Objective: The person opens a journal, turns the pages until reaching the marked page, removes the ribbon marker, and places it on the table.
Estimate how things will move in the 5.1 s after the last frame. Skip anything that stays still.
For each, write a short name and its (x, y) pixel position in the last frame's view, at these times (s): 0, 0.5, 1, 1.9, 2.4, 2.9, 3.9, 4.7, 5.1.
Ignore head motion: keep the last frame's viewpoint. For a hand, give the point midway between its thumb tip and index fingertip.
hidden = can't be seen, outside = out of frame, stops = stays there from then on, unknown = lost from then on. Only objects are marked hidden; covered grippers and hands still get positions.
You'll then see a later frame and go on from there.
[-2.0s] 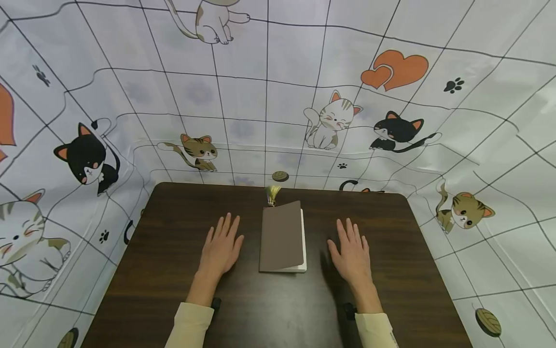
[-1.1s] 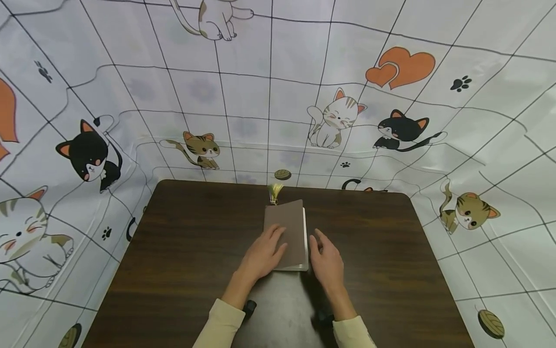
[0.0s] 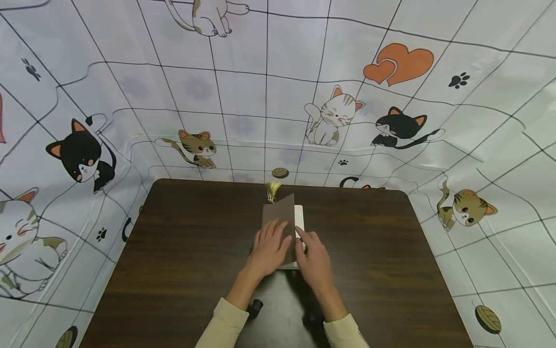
brown-covered journal: (283, 234) (283, 233) (282, 235) (269, 236) stops
left hand: (286, 230) (281, 224) (269, 224) (240, 238) (226, 246) (222, 249) (228, 245) (229, 245) (232, 242)
right hand: (292, 232) (283, 230) (275, 237) (296, 234) (276, 252) (277, 256) (284, 263) (282, 237) (257, 243)

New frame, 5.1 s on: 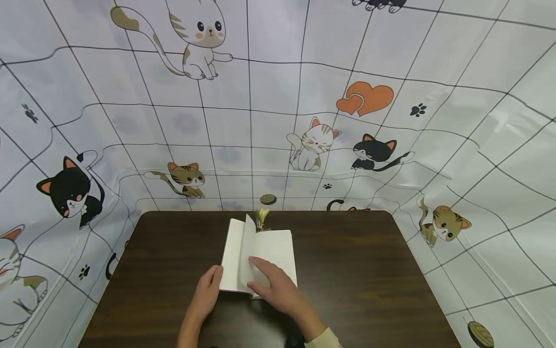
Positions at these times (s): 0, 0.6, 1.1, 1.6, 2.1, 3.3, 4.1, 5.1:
left hand: (222, 269) (232, 262) (226, 271) (222, 273) (221, 273) (224, 271) (224, 271) (222, 262)
right hand: (246, 268) (237, 275) (251, 277) (263, 286) (263, 286) (275, 269) (250, 273) (238, 282)

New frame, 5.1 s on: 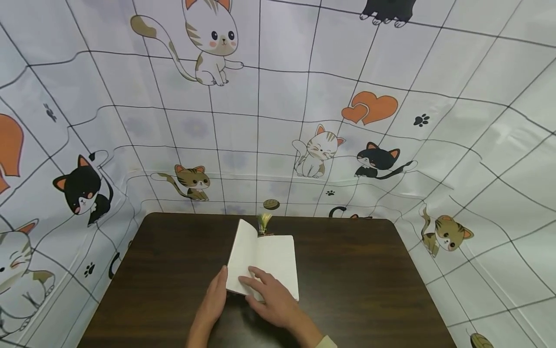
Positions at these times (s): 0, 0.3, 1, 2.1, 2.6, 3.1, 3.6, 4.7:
right hand: (240, 285) (241, 283) (263, 286) (269, 294) (273, 274) (259, 272) (242, 290) (246, 287)

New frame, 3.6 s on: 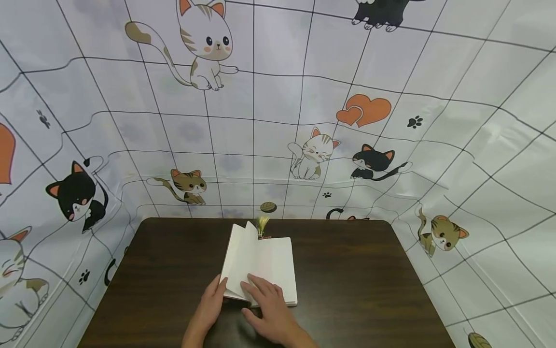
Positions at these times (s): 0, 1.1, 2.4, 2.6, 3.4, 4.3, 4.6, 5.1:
right hand: (239, 294) (243, 290) (261, 294) (265, 294) (275, 269) (247, 283) (244, 286) (241, 287)

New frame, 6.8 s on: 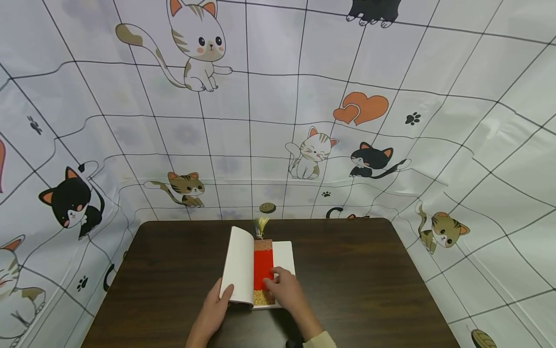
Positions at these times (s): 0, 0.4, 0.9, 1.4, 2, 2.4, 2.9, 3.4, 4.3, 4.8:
red bookmark with gold ends: (263, 272) (263, 271) (263, 271) (263, 270) (267, 267) (289, 254) (302, 258) (304, 263) stops
right hand: (263, 275) (258, 280) (265, 273) (268, 271) (274, 265) (295, 255) (308, 258) (311, 262) (294, 264) (262, 282)

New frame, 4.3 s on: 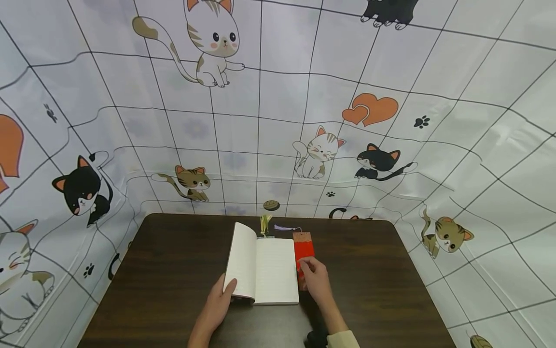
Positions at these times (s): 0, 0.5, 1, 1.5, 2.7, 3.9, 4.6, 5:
right hand: (296, 262) (265, 278) (262, 291) (264, 294) (272, 296) (247, 279) (241, 285) (251, 284)

